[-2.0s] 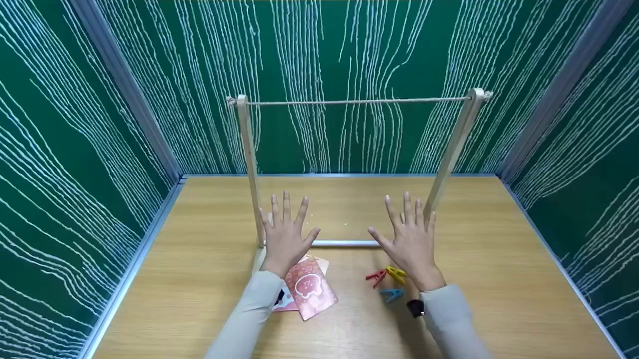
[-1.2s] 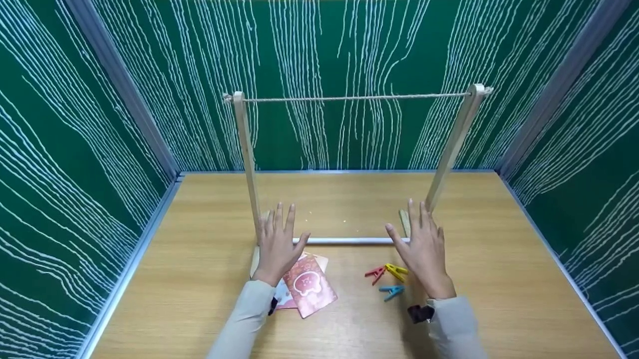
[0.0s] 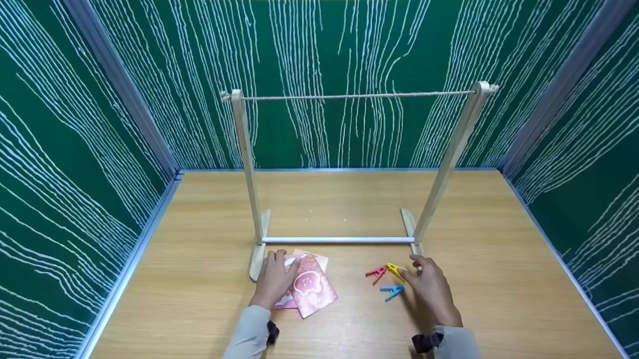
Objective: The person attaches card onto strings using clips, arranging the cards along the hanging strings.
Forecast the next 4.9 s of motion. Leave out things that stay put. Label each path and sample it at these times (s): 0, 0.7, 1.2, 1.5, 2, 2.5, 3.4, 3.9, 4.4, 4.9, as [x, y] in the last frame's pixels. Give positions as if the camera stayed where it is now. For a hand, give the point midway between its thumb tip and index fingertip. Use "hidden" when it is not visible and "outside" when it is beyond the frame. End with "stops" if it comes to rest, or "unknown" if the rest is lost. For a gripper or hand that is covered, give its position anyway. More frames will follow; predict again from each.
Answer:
red card with bear picture: [310, 286] [310, 286] [310, 286] [310, 286] [309, 285] [309, 285] [309, 286] [311, 282] [323, 273] [335, 264]
yellow clothespin: [395, 270] [395, 270] [395, 270] [395, 270] [397, 270] [397, 270] [398, 269] [403, 262] [406, 255] [410, 260]
left hand: [306, 255] [307, 270] [306, 271] [306, 271] [305, 272] [305, 272] [305, 273] [306, 262] [318, 250] [331, 240]
right hand: [418, 261] [414, 269] [414, 271] [414, 271] [414, 271] [414, 271] [416, 268] [421, 263] [424, 253] [426, 249]

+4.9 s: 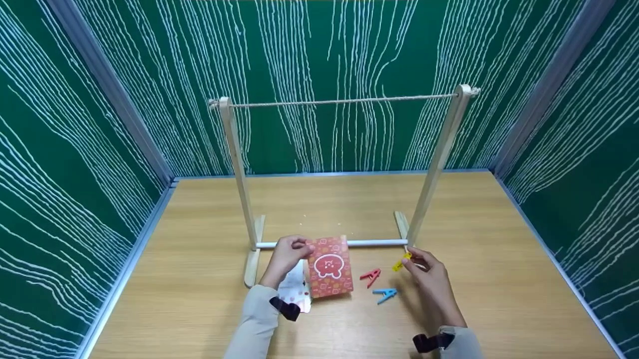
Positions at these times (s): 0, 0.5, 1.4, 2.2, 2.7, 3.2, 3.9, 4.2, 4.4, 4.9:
red card with bear picture: [329, 267] [341, 255] [358, 230] [373, 201] [384, 184] [394, 165] [404, 141] [406, 136] stops
yellow clothespin: [402, 261] [404, 247] [409, 213] [420, 180] [422, 159] [426, 137] [434, 112] [435, 103] [436, 98] [437, 90]
left hand: [324, 244] [339, 231] [355, 206] [370, 177] [382, 159] [392, 140] [400, 114] [401, 109] stops
right hand: [419, 251] [421, 238] [429, 207] [443, 173] [446, 151] [452, 129] [461, 105] [462, 96] [464, 90] [464, 78]

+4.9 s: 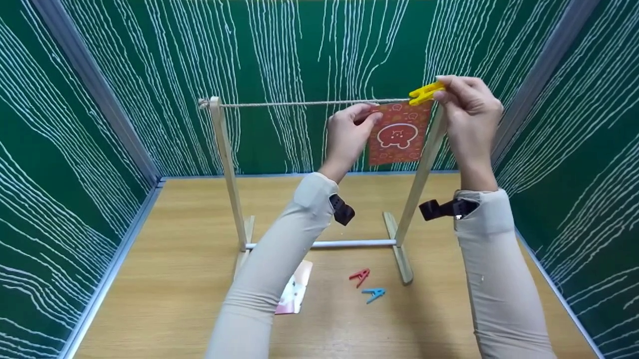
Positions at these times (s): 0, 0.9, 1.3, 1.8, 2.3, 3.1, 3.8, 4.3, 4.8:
yellow clothespin: [425, 93] [417, 99] [416, 101] [414, 102] [414, 100] stops
left hand: [393, 108] [395, 110] [396, 111] [395, 111] [391, 111] [367, 120] [337, 148] [319, 178] [308, 207]
right hand: [451, 82] [435, 85] [431, 87] [429, 89] [432, 90] [437, 96] [429, 136] [411, 178] [397, 213]

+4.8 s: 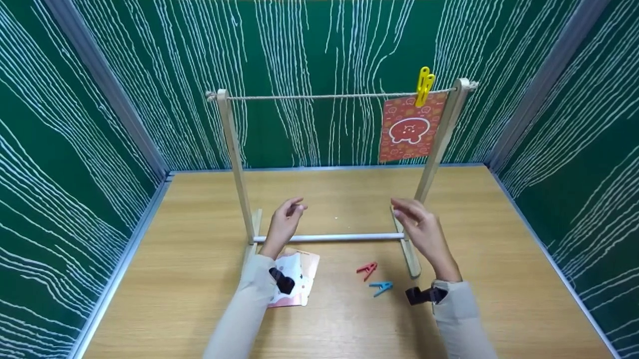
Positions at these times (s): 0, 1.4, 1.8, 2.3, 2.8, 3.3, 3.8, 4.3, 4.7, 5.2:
white and pink card: [290, 278] [290, 278] [290, 278] [290, 278] [274, 274] stops
left hand: [315, 200] [285, 245] [283, 253] [284, 259] [285, 260] stops
right hand: [406, 205] [379, 258] [377, 262] [373, 267] [374, 270] [371, 272] stops

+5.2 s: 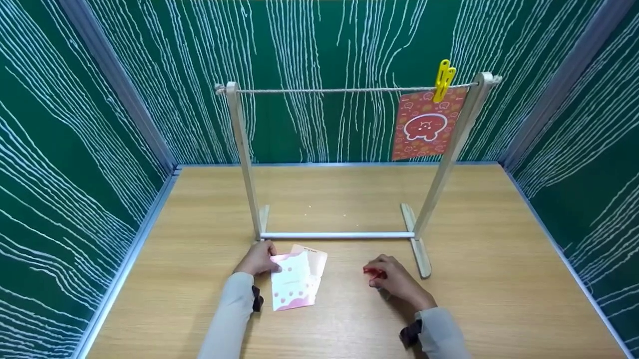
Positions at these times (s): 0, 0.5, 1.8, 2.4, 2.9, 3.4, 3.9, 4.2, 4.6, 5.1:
white and pink card: [291, 280] [290, 281] [296, 276] [299, 274] [309, 261] [318, 243] [326, 232] [331, 226] [335, 213] [341, 196]
red clothespin: [373, 272] [374, 271] [375, 261] [373, 256] [372, 242] [371, 228] [370, 215] [368, 208] [369, 198] [370, 181]
left hand: [290, 261] [290, 262] [294, 255] [300, 249] [309, 239] [318, 225] [327, 213] [331, 206] [334, 194] [340, 177]
right hand: [378, 273] [379, 273] [379, 260] [380, 257] [380, 241] [380, 227] [379, 215] [379, 205] [381, 192] [382, 175]

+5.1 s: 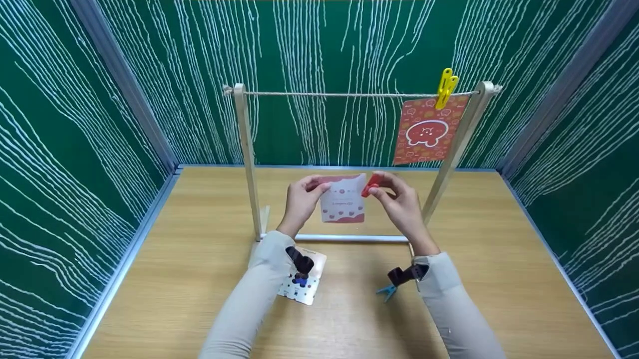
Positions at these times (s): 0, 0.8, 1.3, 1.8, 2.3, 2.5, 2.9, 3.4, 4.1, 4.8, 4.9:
white and pink card: [342, 198] [354, 177] [361, 158] [365, 145] [367, 136] [368, 134] stops
red clothespin: [371, 184] [378, 156] [387, 137] [393, 120] [393, 104] [393, 100] [394, 92] [394, 86] [387, 89] [381, 93] [381, 94]
left hand: [342, 180] [353, 156] [359, 136] [362, 122] [366, 114] [366, 111] [368, 106] stops
right hand: [384, 179] [392, 150] [403, 128] [411, 112] [411, 96] [412, 91] [412, 83] [412, 74] [402, 74] [397, 78] [397, 79]

